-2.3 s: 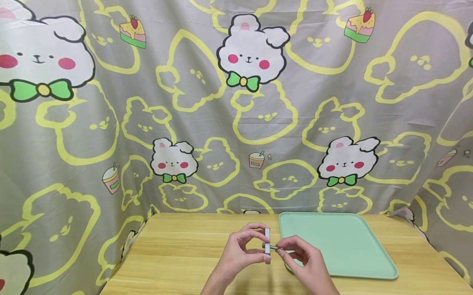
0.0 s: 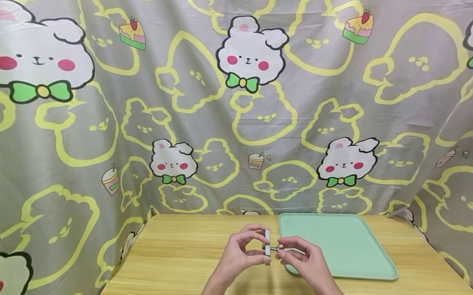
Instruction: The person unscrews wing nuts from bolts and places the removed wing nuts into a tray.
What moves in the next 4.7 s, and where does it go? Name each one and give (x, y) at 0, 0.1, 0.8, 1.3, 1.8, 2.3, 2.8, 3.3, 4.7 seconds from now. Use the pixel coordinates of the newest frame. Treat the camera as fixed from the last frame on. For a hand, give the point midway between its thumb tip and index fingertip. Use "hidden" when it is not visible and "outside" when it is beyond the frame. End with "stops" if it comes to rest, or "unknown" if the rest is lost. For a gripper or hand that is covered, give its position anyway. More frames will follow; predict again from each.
right hand: (279, 248) (279, 249) (279, 256) (279, 261) (280, 246) (280, 246) (280, 250) (279, 254) (279, 247)

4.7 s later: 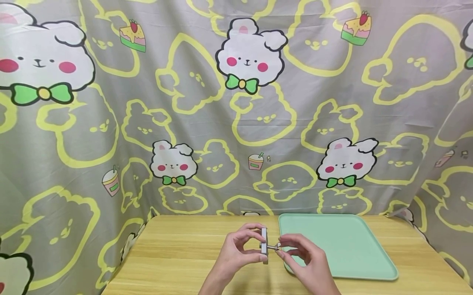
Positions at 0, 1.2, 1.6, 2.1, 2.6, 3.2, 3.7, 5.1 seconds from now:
right hand: (279, 247) (279, 252) (279, 257) (279, 262) (277, 256) (279, 247) (279, 248) (278, 258)

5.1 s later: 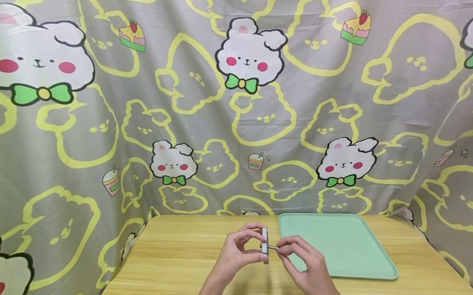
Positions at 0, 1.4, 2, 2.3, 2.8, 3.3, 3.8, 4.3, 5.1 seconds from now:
right hand: (278, 258) (280, 246) (280, 248) (280, 249) (279, 254) (279, 261) (280, 249) stops

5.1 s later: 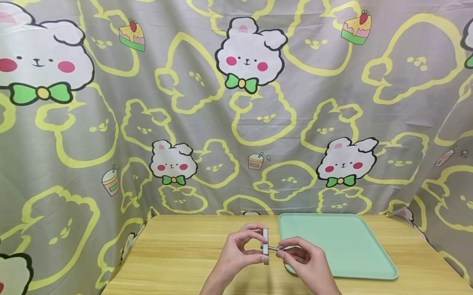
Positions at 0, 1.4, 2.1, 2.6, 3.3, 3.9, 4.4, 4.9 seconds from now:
right hand: (280, 252) (279, 260) (284, 242) (281, 249) (280, 249) (279, 259) (277, 254) (282, 242)

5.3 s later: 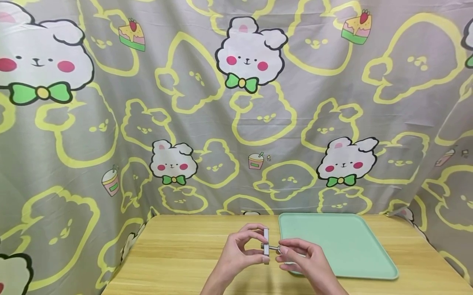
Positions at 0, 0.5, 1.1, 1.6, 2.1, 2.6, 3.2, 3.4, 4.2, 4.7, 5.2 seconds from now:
right hand: (281, 247) (281, 250) (280, 254) (279, 259) (281, 247) (281, 246) (282, 249) (282, 249) (279, 258) (278, 257) (281, 244)

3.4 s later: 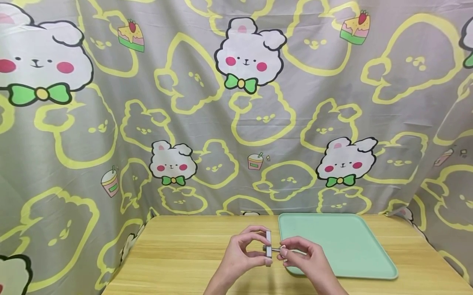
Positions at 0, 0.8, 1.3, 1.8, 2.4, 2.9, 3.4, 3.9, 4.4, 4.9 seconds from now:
right hand: (281, 249) (279, 258) (278, 257) (281, 244) (281, 247) (281, 249) (280, 257) (279, 261) (281, 249) (282, 245)

